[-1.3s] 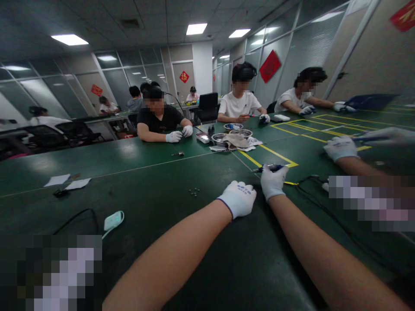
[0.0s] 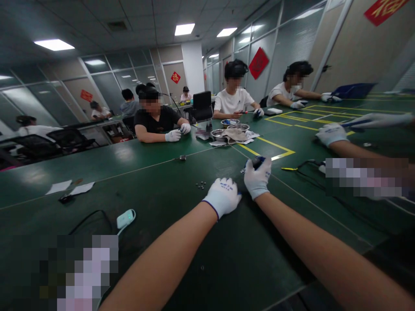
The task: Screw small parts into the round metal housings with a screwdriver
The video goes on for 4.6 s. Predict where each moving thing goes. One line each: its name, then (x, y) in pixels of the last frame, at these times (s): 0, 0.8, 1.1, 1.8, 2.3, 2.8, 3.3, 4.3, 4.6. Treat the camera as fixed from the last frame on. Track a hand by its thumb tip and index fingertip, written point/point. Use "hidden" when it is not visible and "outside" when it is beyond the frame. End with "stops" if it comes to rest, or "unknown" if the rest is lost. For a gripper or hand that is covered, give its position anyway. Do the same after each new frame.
round metal housing: (255, 163) (224, 171) (221, 176) (218, 177) (229, 170) (221, 176) stops
black cone-shaped cap: hidden hidden hidden hidden (223, 176) (218, 177) (211, 179) stops
small silver metal sleeve: (243, 171) hidden hidden hidden (221, 182) (214, 184) (206, 187) stops
left hand: (241, 195)/(234, 187) (195, 187)/(196, 180) (195, 187)/(195, 185) (196, 187)/(198, 183) (195, 186)/(199, 182) (211, 193)/(208, 175) (207, 189)/(207, 191) (210, 190)/(209, 185) (205, 187)/(206, 191)
right hand: (248, 161)/(254, 160) (218, 176)/(221, 162) (215, 179)/(216, 166) (213, 183)/(212, 170) (222, 170)/(226, 165) (213, 174)/(217, 172) stops

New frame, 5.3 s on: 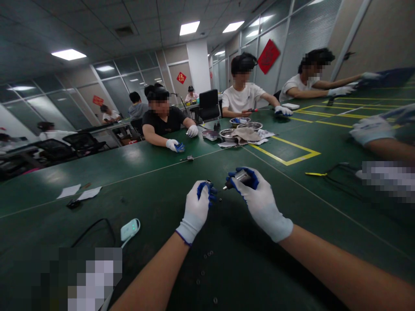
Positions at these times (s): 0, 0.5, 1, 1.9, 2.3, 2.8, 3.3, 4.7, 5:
round metal housing: (241, 177) (236, 180) (241, 184) (226, 196) (240, 184) (236, 190) (236, 192) (239, 191) (241, 186)
black cone-shaped cap: (230, 184) (222, 187) (192, 181) (181, 166) (191, 164) stops
small silver metal sleeve: (216, 186) (215, 180) (216, 174) (219, 163) stops
left hand: (208, 183)/(211, 187) (221, 183)/(217, 182) (190, 175)/(187, 178) (182, 169)/(178, 163) (202, 189)/(205, 185) (211, 181)/(212, 177) (234, 193)/(235, 192) (232, 191)/(239, 189) (237, 195)/(242, 189)
right hand: (230, 176)/(235, 170) (225, 185)/(228, 175) (230, 185)/(232, 173) (221, 197)/(220, 197) (233, 185)/(233, 182) (229, 194)/(230, 192) (228, 198)/(231, 195) (229, 195)/(231, 193) (232, 189)/(234, 189)

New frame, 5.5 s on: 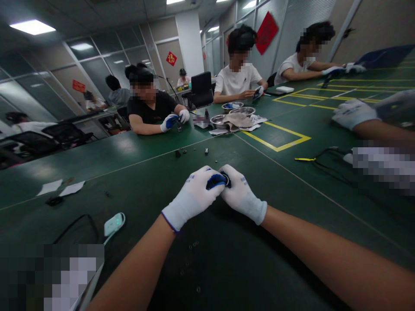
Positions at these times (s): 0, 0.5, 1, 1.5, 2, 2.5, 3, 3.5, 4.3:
left hand: (222, 184)/(223, 183) (217, 182)/(219, 181) (212, 174)/(216, 171) (213, 175)/(215, 169) (216, 179)/(219, 173) (222, 180)/(222, 179) (221, 180)/(219, 182) (193, 184)/(194, 178) (222, 183)/(223, 181)

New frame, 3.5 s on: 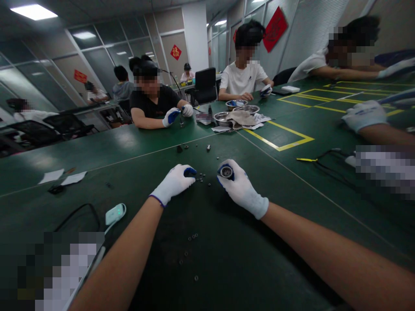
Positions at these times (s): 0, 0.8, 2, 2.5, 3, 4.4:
round metal housing: (226, 172) (227, 177) (227, 172) (227, 172) (225, 174) (225, 181)
left hand: (193, 179)/(194, 174) (223, 178)/(224, 176) (211, 172)/(220, 164) (201, 182)/(201, 177) (199, 183)/(197, 179) (219, 182)/(221, 181)
right hand: (218, 175)/(219, 171) (217, 181)/(220, 178) (216, 174)/(220, 172) (217, 174)/(220, 173) (214, 176)/(218, 176) (214, 187)/(215, 186)

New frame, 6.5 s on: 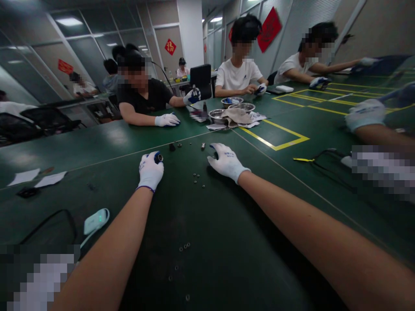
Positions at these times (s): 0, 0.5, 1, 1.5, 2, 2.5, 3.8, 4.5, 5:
round metal housing: (159, 158) (161, 148) (161, 147) (161, 147) (162, 148) (163, 147) (165, 149) (170, 154) (170, 153)
black cone-shaped cap: (172, 148) (172, 148) (169, 145) (183, 125) (183, 125) (183, 125) hidden hidden hidden
small silver metal sleeve: (203, 147) (202, 145) (197, 135) (194, 127) hidden hidden hidden hidden hidden
left hand: (160, 162)/(159, 153) (163, 152)/(161, 144) (163, 151)/(160, 144) (163, 150)/(161, 143) (164, 151)/(161, 144) (164, 151)/(162, 144) (166, 152)/(165, 144) (170, 157)/(170, 148) (168, 158)/(165, 147)
right hand: (207, 157)/(209, 146) (199, 150)/(202, 138) (170, 152)/(168, 148) (175, 138)/(177, 134) (176, 165)/(173, 156) (213, 161)/(212, 151) (189, 194)/(179, 183) (190, 207)/(182, 190) (185, 204)/(183, 189)

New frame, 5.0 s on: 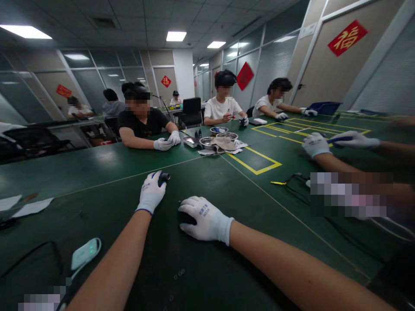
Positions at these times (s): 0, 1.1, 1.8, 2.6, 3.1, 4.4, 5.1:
left hand: (163, 182)/(160, 171) (176, 208)/(180, 198) (183, 210)/(188, 206) (185, 206)/(190, 199) (173, 199)/(174, 197) stops
right hand: (179, 230)/(178, 213) (199, 210)/(201, 207) (207, 197)/(205, 199) (195, 207)/(193, 200) (198, 217)/(195, 211) (196, 215)/(194, 211) (200, 213)/(198, 209)

